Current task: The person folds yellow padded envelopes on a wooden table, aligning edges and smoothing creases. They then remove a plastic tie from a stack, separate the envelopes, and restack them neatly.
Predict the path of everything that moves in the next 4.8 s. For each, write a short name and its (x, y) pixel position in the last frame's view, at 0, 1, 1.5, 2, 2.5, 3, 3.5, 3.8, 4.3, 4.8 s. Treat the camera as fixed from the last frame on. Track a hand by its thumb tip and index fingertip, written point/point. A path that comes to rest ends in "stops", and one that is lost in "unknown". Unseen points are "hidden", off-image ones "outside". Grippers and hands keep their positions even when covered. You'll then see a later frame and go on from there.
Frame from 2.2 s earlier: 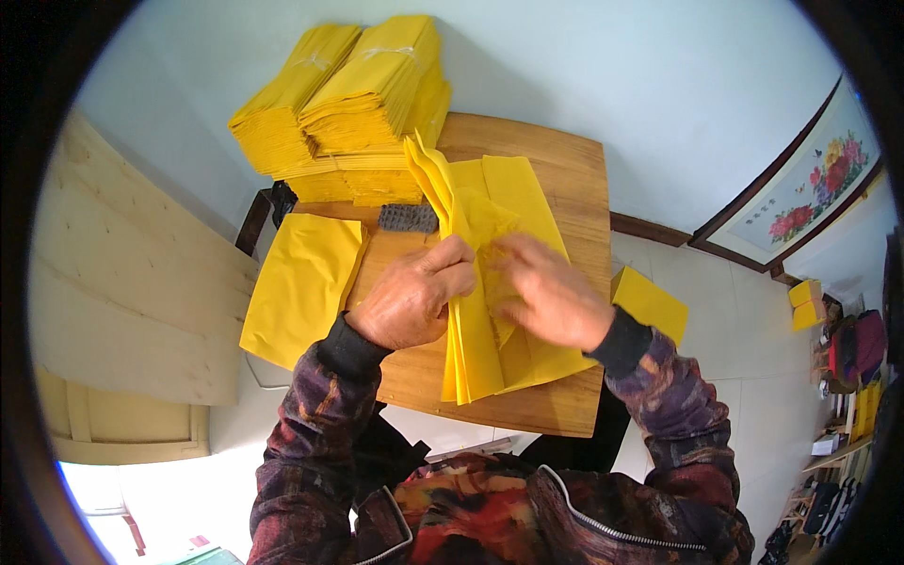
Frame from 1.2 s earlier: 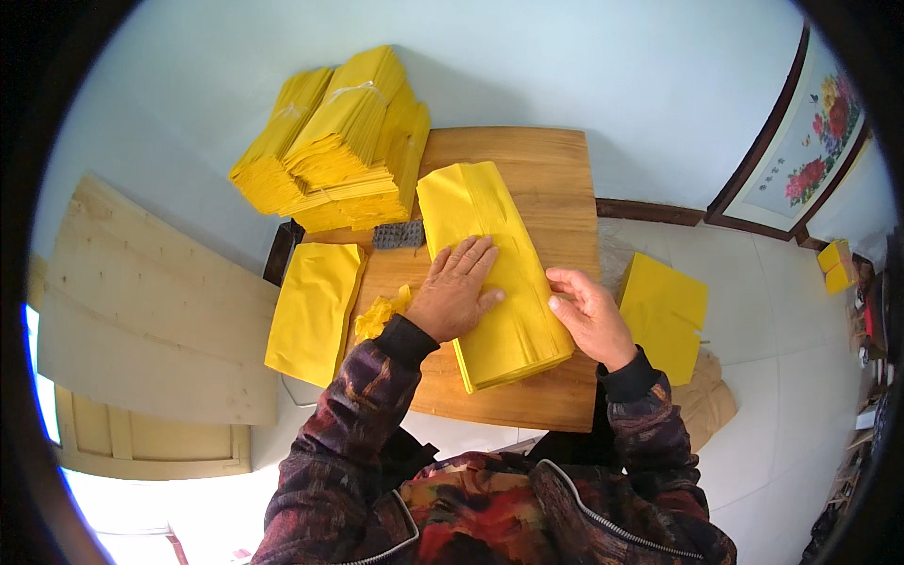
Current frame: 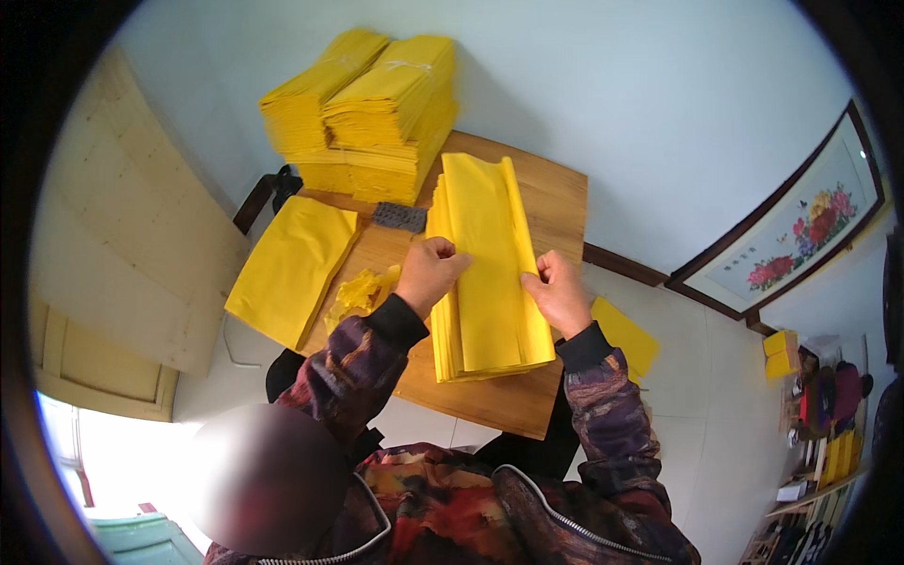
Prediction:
folded yellow paper envelope: (490, 261) (556, 245) (550, 226) stops
large crumpled yellow paper scrap: (363, 295) (363, 295) (365, 282) (376, 273) (372, 265) (369, 246) (346, 244) (348, 253) (348, 257) (356, 254)
small torn yellow paper scrap: hidden hidden hidden hidden (353, 293) (378, 323) stops
left hand: (469, 256)/(462, 263) (373, 236)/(374, 225) (352, 287)/(348, 279) (348, 278)/(364, 278) (344, 285)/(356, 281) (359, 252)/(376, 248) (332, 256)/(349, 249) (343, 264)/(352, 254) (335, 270)/(344, 256) (353, 272)/(364, 262)
right hand: (526, 274)/(537, 275) (570, 258)/(576, 240) (631, 284)/(634, 274) (395, 282)/(404, 260) (390, 257)/(400, 261) (377, 244)/(385, 243) (376, 249)/(378, 244) (360, 247)/(362, 232) (358, 250)/(363, 250) (366, 238)/(367, 238)

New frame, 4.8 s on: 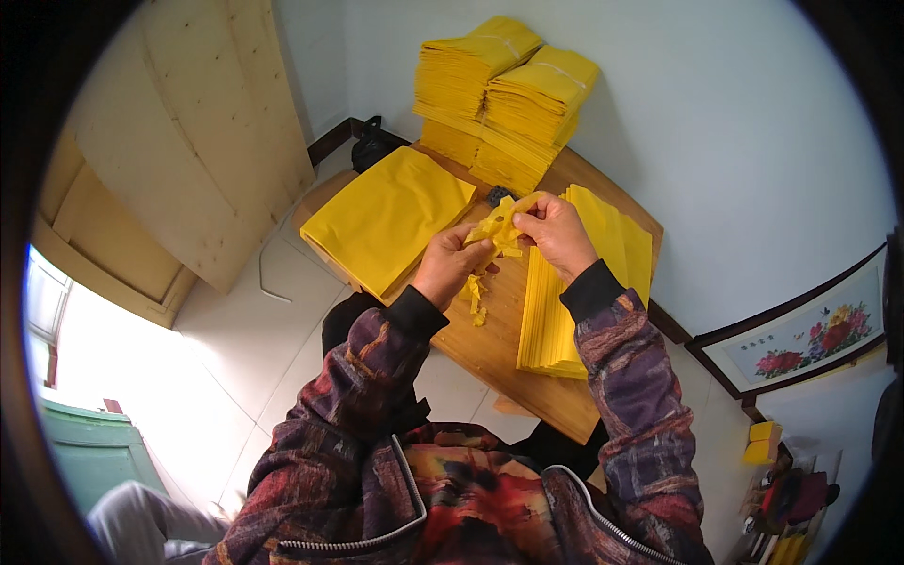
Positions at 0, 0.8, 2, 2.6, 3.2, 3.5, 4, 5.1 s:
folded yellow paper envelope: (599, 247) (599, 247) (585, 294) (583, 283) (576, 283) (597, 286) (598, 290) (596, 277)
large crumpled yellow paper scrap: (500, 226) (504, 227) (670, 327) (630, 275) (588, 273) hidden hidden hidden
left hand: (487, 241)/(495, 235) (505, 251)/(506, 222) (577, 278)/(595, 280) (540, 265)/(557, 262) (541, 265)/(559, 259) (581, 275)/(597, 273) (591, 279)/(606, 250) (447, 259)/(443, 246)
right hand: (513, 215)/(514, 216) (511, 233)/(507, 233) (681, 325)/(675, 318) (634, 270)/(626, 263) (591, 256)/(595, 250) (608, 284)/(604, 271) (651, 319)/(648, 313) (601, 358)/(606, 333)

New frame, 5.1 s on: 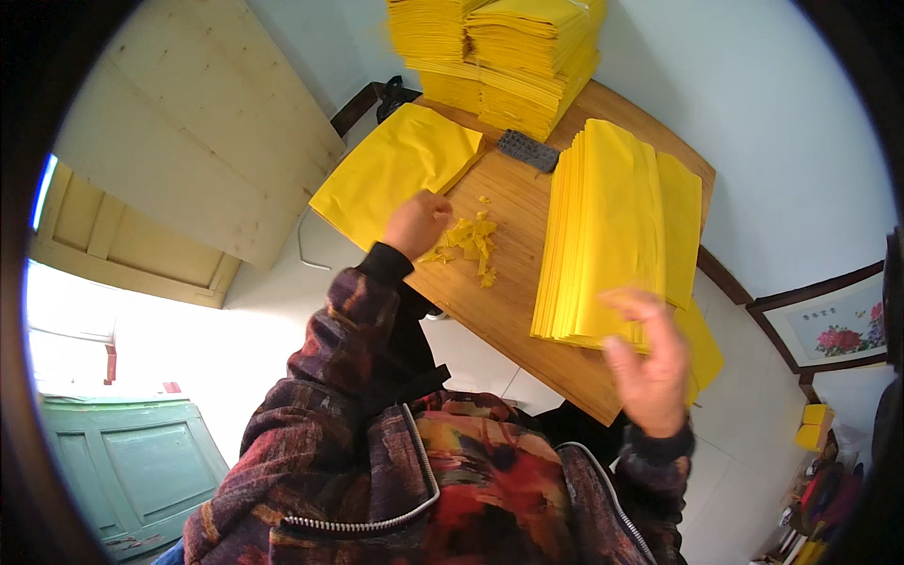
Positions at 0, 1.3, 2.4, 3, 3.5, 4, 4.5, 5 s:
small torn yellow paper scrap: (470, 240) (445, 220) (461, 221) (488, 237) (487, 246) (497, 258) (496, 241) (496, 271)
left hand: (453, 216)/(450, 202) (426, 221)/(418, 222) (448, 239)/(443, 242) (465, 248)/(483, 257) (476, 230)/(478, 234) (457, 226)/(461, 226) (477, 248)/(476, 249) (469, 220)/(465, 213)
right hand: (609, 337)/(615, 305) (460, 248)/(468, 248) (471, 236)/(480, 238) (488, 264)/(497, 255) (500, 272)/(508, 268) (504, 275)/(512, 276) (504, 254)/(512, 250) (514, 298)/(524, 295)

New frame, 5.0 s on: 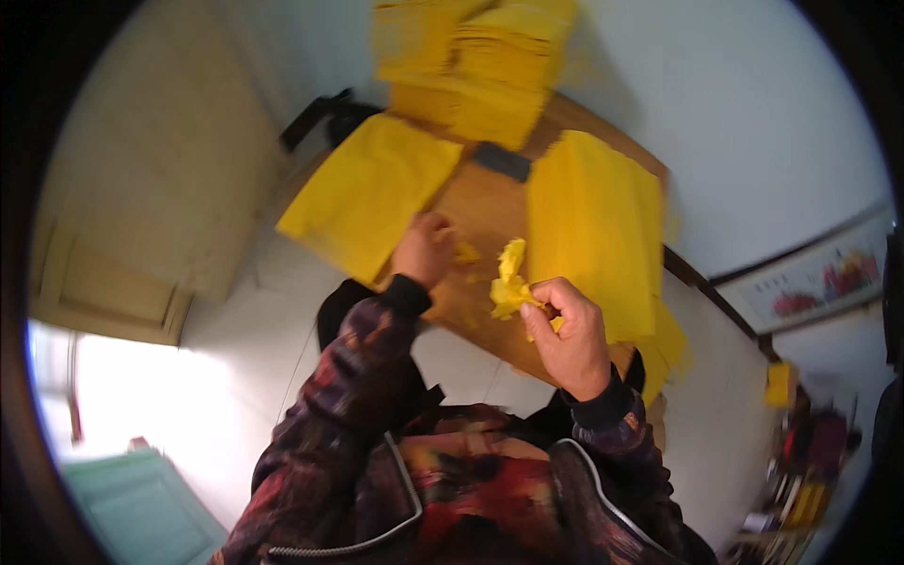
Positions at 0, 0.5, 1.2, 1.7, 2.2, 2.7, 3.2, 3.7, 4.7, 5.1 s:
folded yellow paper envelope: (607, 233) (607, 233) (597, 239) (626, 226) (660, 210) (623, 224) (614, 223) (648, 215) stops
small torn yellow paper scrap: (510, 284) (687, 308) (627, 278) (649, 268) (688, 237) (650, 250) (642, 249) (669, 261) (675, 245) (673, 243)
left hand: (454, 233)/(448, 227) (602, 246)/(611, 224) (569, 205)/(555, 202) (607, 189)/(600, 189) (637, 177)/(633, 178) (600, 198)/(591, 196) (597, 205)/(589, 203) (662, 175)/(664, 169) (577, 220)/(594, 217) (576, 225)/(617, 223)
right hand: (529, 308)/(538, 304) (693, 318)/(688, 321) (630, 293)/(637, 292) (653, 286)/(659, 289) (688, 249)/(691, 255) (652, 259)/(654, 264) (643, 260)/(645, 263) (670, 270)/(667, 271) (682, 253)/(679, 254) (679, 250)/(676, 249)

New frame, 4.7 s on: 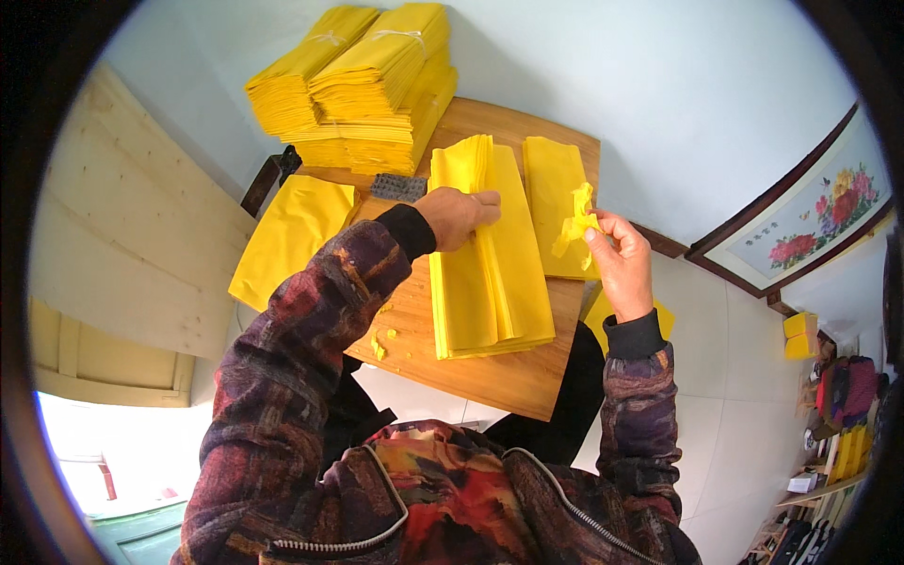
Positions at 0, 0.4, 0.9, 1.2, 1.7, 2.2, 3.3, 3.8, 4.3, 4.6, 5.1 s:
folded yellow paper envelope: (490, 250) (491, 251) (492, 250) (493, 251) (492, 251) (475, 248) (450, 254) (448, 255) (464, 245) (489, 249) (492, 248)
small torn yellow paper scrap: (576, 226) (573, 224) (577, 227) (574, 229) (576, 224) (533, 186) (466, 223) (465, 234) hidden hidden hidden
left hand: (468, 227)/(485, 220) (469, 233)/(516, 218) (469, 230)/(508, 219) (469, 227)/(506, 218) (463, 218)/(482, 215) (430, 233)/(442, 223) (420, 237)/(419, 224) (418, 236)/(419, 223) (435, 231)/(439, 215) (465, 221)/(485, 216) (466, 208)/(472, 188)
right hand: (588, 232)/(587, 233) (583, 230)/(582, 229) (585, 234)/(586, 233) (584, 239)/(584, 237) (586, 235)/(586, 233) (544, 193)/(547, 193) (492, 225)/(500, 222) (480, 232)/(493, 222) (505, 214)/(511, 206) (525, 269)/(519, 261) (540, 269)/(534, 253)

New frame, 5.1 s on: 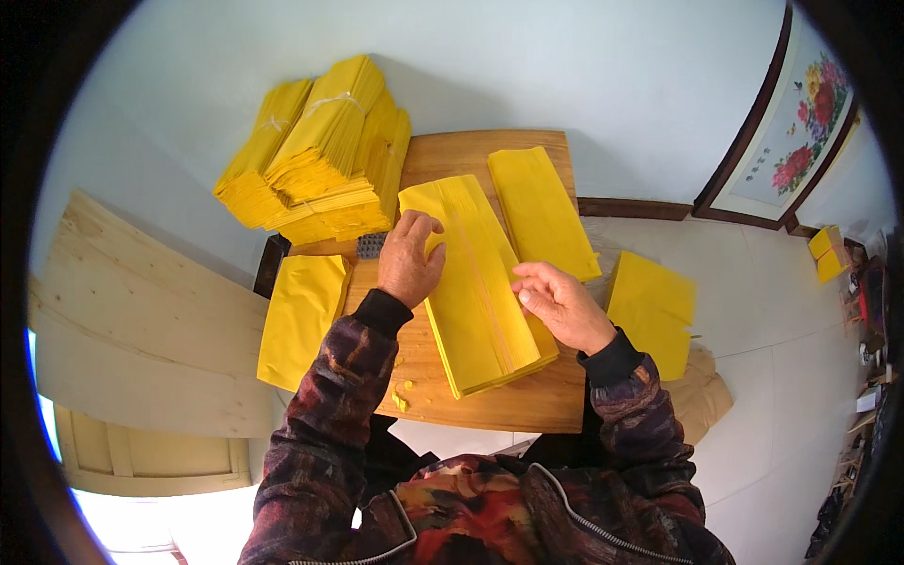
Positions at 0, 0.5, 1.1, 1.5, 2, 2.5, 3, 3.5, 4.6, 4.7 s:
folded yellow paper envelope: (473, 282) (477, 281) (483, 273) (492, 272) (482, 276) (529, 197) (545, 210) (542, 216) (539, 200) (539, 200)
left hand: (440, 250)/(439, 229) (484, 262)/(462, 224) (423, 258)/(400, 226) (428, 305)/(429, 293) (447, 271)/(442, 284) (485, 184)/(485, 195) (512, 208)/(511, 207) (516, 215)/(508, 215) (342, 253)/(353, 235) (316, 276)/(325, 260)
right hand: (525, 289)/(517, 274) (522, 295)/(531, 260) (530, 293)/(537, 254) (534, 281)/(541, 264) (518, 284)/(531, 279) (570, 209)/(578, 212) (572, 214)/(583, 219) (566, 222)/(577, 224) (538, 250)/(536, 224) (540, 249)/(536, 223)

